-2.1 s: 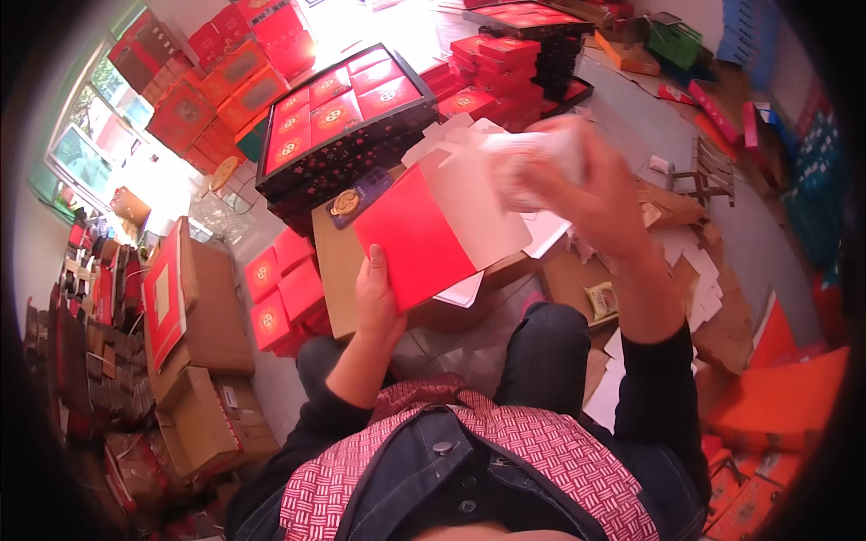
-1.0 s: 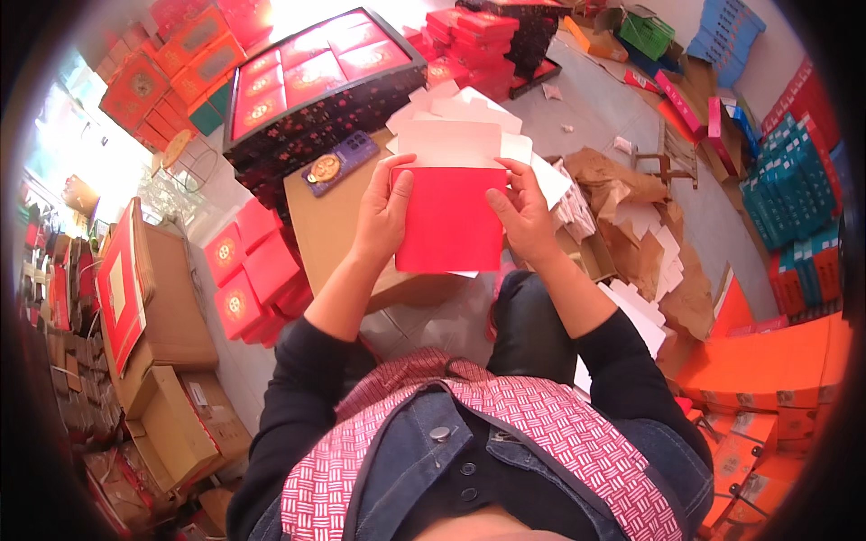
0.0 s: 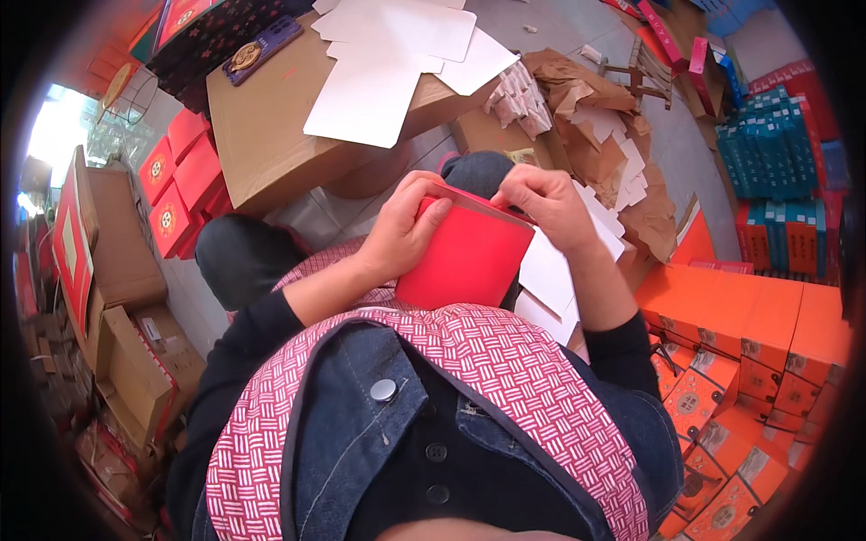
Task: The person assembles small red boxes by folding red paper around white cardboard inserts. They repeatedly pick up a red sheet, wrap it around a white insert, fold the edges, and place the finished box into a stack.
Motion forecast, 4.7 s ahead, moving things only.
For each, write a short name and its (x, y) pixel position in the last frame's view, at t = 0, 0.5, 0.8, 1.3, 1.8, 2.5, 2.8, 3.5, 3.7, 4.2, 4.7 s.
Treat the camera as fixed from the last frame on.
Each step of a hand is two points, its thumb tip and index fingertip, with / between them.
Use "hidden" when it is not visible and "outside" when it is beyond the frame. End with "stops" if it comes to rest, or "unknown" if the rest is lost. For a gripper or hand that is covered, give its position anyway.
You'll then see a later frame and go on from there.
left hand: (446, 204)/(444, 197) (455, 209)/(449, 186) (463, 224)/(451, 188) (465, 234)/(463, 202) (460, 226)/(460, 202) (479, 227)/(468, 209) (511, 229)/(506, 217) (511, 230)/(515, 215) (457, 225)/(460, 172) (478, 246)/(457, 199) (457, 232)/(438, 198)
right hand: (499, 195)/(501, 202) (484, 203)/(463, 176) (487, 201)/(465, 175) (484, 207)/(465, 186) (529, 215)/(517, 203) (535, 214)/(526, 201) (531, 214)/(524, 205) (527, 240)/(527, 222) (530, 241)/(530, 228) (532, 240)/(515, 228) (503, 230)/(499, 219)

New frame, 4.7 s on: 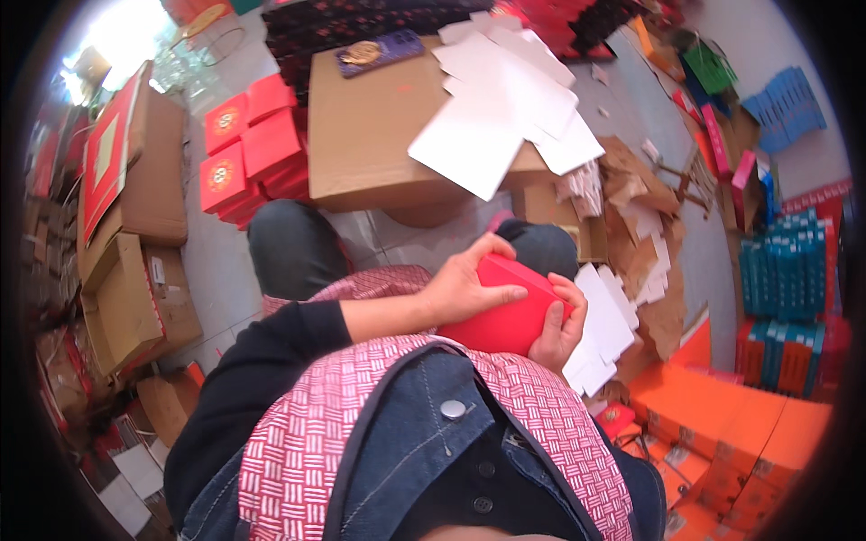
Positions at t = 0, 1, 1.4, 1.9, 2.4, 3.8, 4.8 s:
red folding gift box: (503, 308) (233, 137) (227, 125) stops
left hand: (521, 293)/(511, 258) (218, 156)/(204, 153) (213, 156)/(201, 156) (331, 419)/(331, 421) (316, 372)/(315, 373) (452, 128)/(449, 118) (380, 131)/(408, 138)
right hand: (558, 302)/(556, 291) (360, 154)/(371, 131) (427, 295)/(428, 296) (462, 296)/(465, 295) (476, 264)/(478, 264) (713, 217)/(701, 210) (498, 155)/(507, 153)

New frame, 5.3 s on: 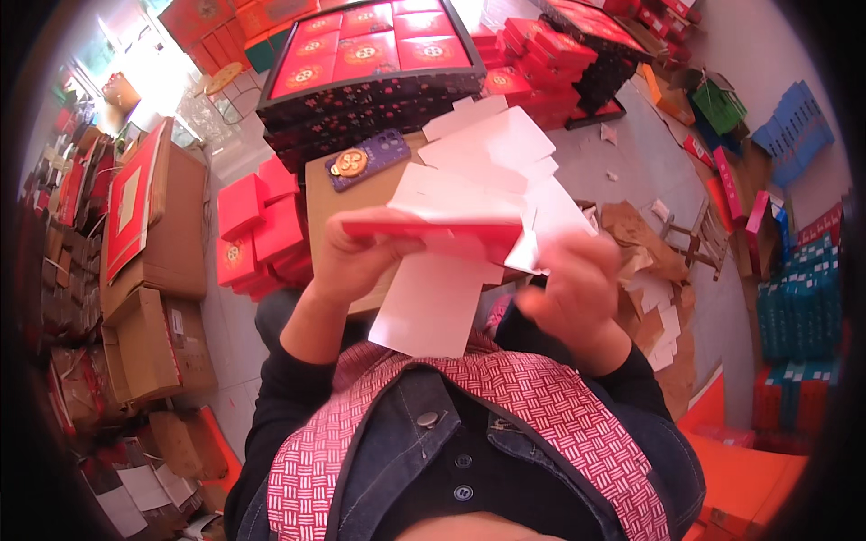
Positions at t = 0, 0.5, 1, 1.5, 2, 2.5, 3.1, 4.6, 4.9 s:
red folding gift box: (447, 223) (475, 293) (476, 300) (479, 309) (479, 310) (477, 308) (479, 311) (470, 298) (473, 298)
left hand: (414, 250)/(419, 230) (467, 287)/(461, 252) (460, 289)/(444, 247) (459, 302)/(444, 266) (453, 280)/(457, 277) (443, 269)/(451, 265) (447, 273)/(454, 268) (433, 243)/(448, 240) (442, 259)/(438, 233)
right hand: (518, 277)/(539, 252) (516, 220)/(488, 226) (485, 251)/(469, 241) (479, 262)/(458, 247) (476, 264)/(458, 248) (490, 276)/(463, 252) (500, 292)/(465, 266) (472, 221)/(479, 229) (468, 243)/(453, 228)

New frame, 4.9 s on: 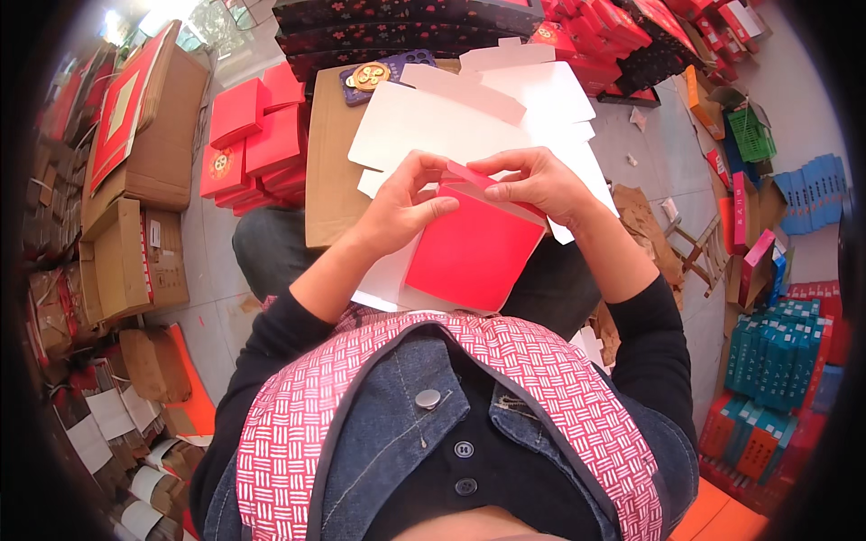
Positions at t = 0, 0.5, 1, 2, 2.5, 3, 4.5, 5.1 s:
red folding gift box: (471, 248) (469, 247) (473, 243) (463, 244) (463, 244) (433, 192) (443, 146) (518, 145)
left hand: (454, 202)/(454, 172) (454, 199)/(455, 177) (473, 206)/(474, 192) (482, 188)/(481, 177) (451, 194)/(451, 188) (400, 132)/(409, 136) (386, 137)/(415, 126) (432, 173)/(453, 161)
right hand: (487, 191)/(472, 170) (480, 194)/(464, 180) (519, 195)/(507, 186) (508, 208)/(498, 192) (516, 204)/(503, 197) (623, 240)/(621, 236) (550, 106)/(558, 112) (574, 175)/(612, 150)

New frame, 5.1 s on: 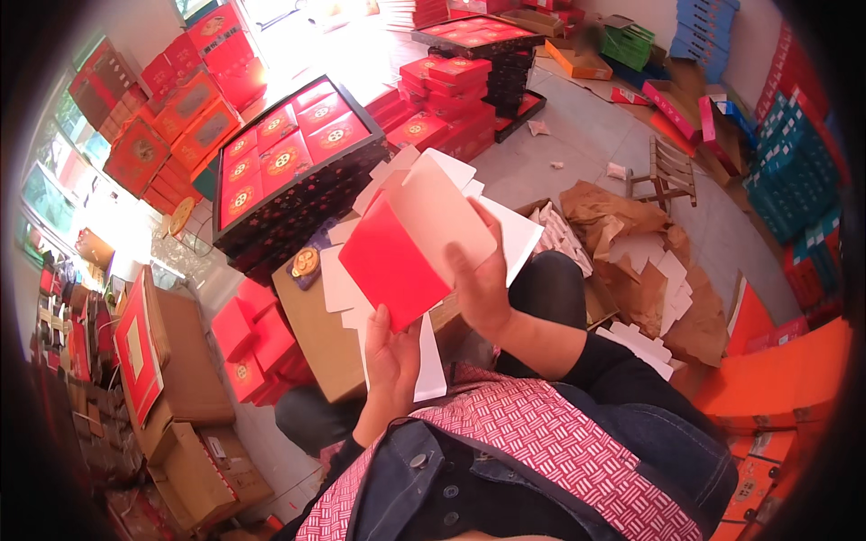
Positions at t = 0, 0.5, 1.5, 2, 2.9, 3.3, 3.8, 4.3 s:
red folding gift box: (410, 250) (480, 282) (549, 339) (548, 347) (548, 348) stops
left hand: (375, 306)/(387, 288) (428, 308)/(410, 273) (550, 328)/(538, 314) (546, 335)/(531, 317) (544, 344)/(542, 316) (543, 334)/(537, 323) stops
right hand: (440, 248)/(471, 200) (521, 287)/(535, 225) (586, 312)/(581, 302) (556, 324)/(540, 308) (556, 315)/(542, 303) (550, 313)/(539, 308) (580, 311)/(576, 304) (590, 315)/(580, 305)

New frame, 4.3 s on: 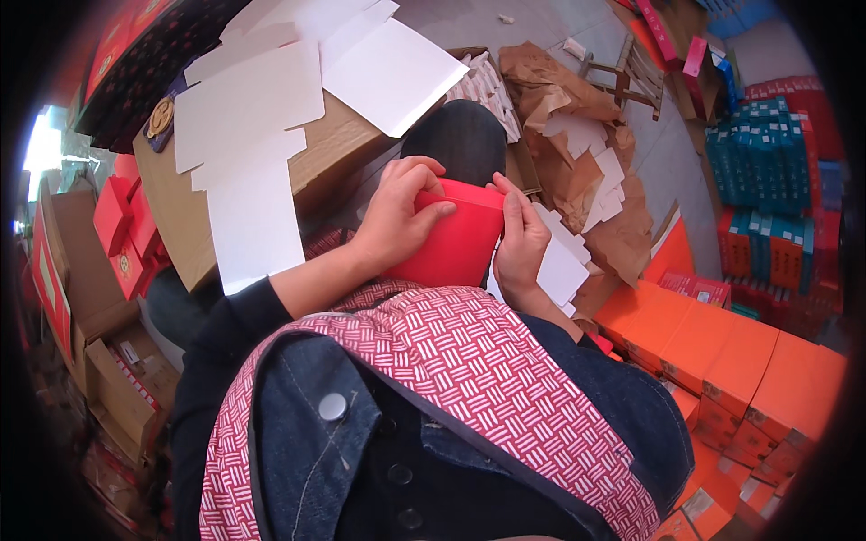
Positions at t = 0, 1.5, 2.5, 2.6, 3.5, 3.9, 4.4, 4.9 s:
red folding gift box: (451, 237) (459, 232) (142, 284) (145, 272) (117, 259) stops
red folding gift box: (249, 138) (249, 138) (249, 138) (249, 138) (268, 130) (275, 165) (255, 152) (257, 183)
left hand: (445, 208)/(433, 196) (475, 213)/(454, 180) (124, 313)/(122, 302) (125, 297)/(125, 288) (190, 235)/(176, 201) (250, 228)/(250, 216) (245, 218)/(243, 204) (244, 275)/(202, 239)
right hand: (511, 196)/(499, 179) (536, 215)/(518, 196) (210, 208)/(166, 196) (221, 195)/(185, 181) (312, 200)/(284, 198) (323, 186)/(307, 181) (280, 169)/(265, 138) (254, 243)/(262, 239)

